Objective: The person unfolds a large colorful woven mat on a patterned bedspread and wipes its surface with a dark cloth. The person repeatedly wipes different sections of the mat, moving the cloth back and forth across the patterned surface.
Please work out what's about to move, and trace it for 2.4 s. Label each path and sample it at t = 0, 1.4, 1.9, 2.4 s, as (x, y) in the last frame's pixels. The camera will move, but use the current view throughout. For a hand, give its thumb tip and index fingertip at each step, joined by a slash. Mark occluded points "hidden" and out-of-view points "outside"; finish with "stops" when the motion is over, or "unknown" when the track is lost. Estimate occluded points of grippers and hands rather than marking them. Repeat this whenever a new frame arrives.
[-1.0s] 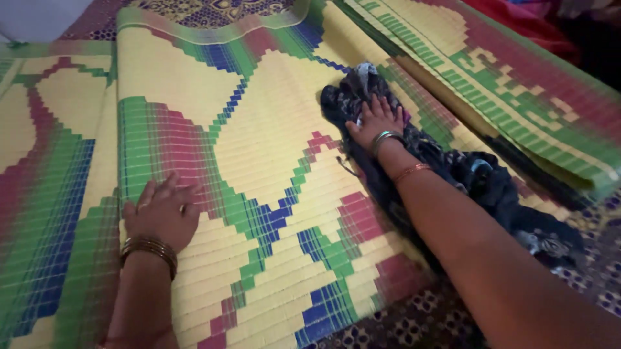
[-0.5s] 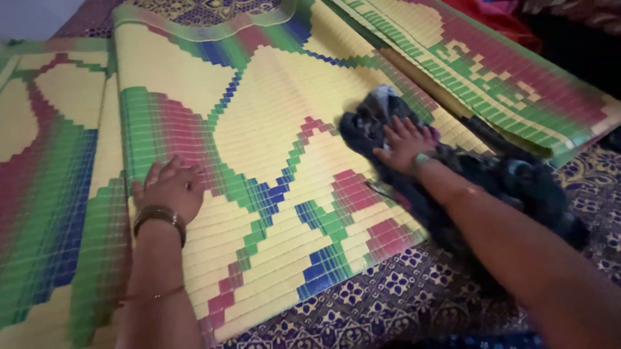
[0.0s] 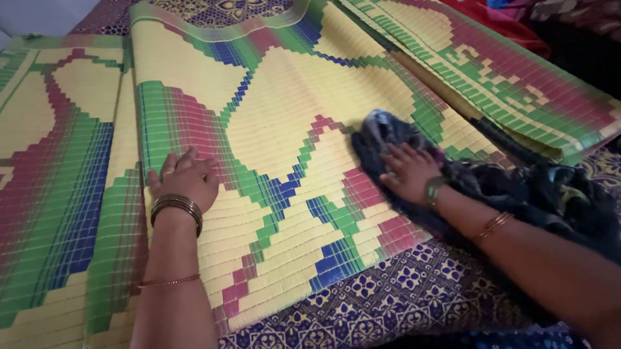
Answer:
dark patterned cloth: (471, 189) (392, 216) (451, 185) (466, 172)
left hand: (213, 174)/(213, 160) (214, 179)/(204, 160) (215, 183)/(204, 161) (262, 165)/(242, 166)
right hand: (382, 178)/(383, 152) (321, 254)/(303, 225) (394, 193)/(389, 170) (417, 171)/(416, 150)

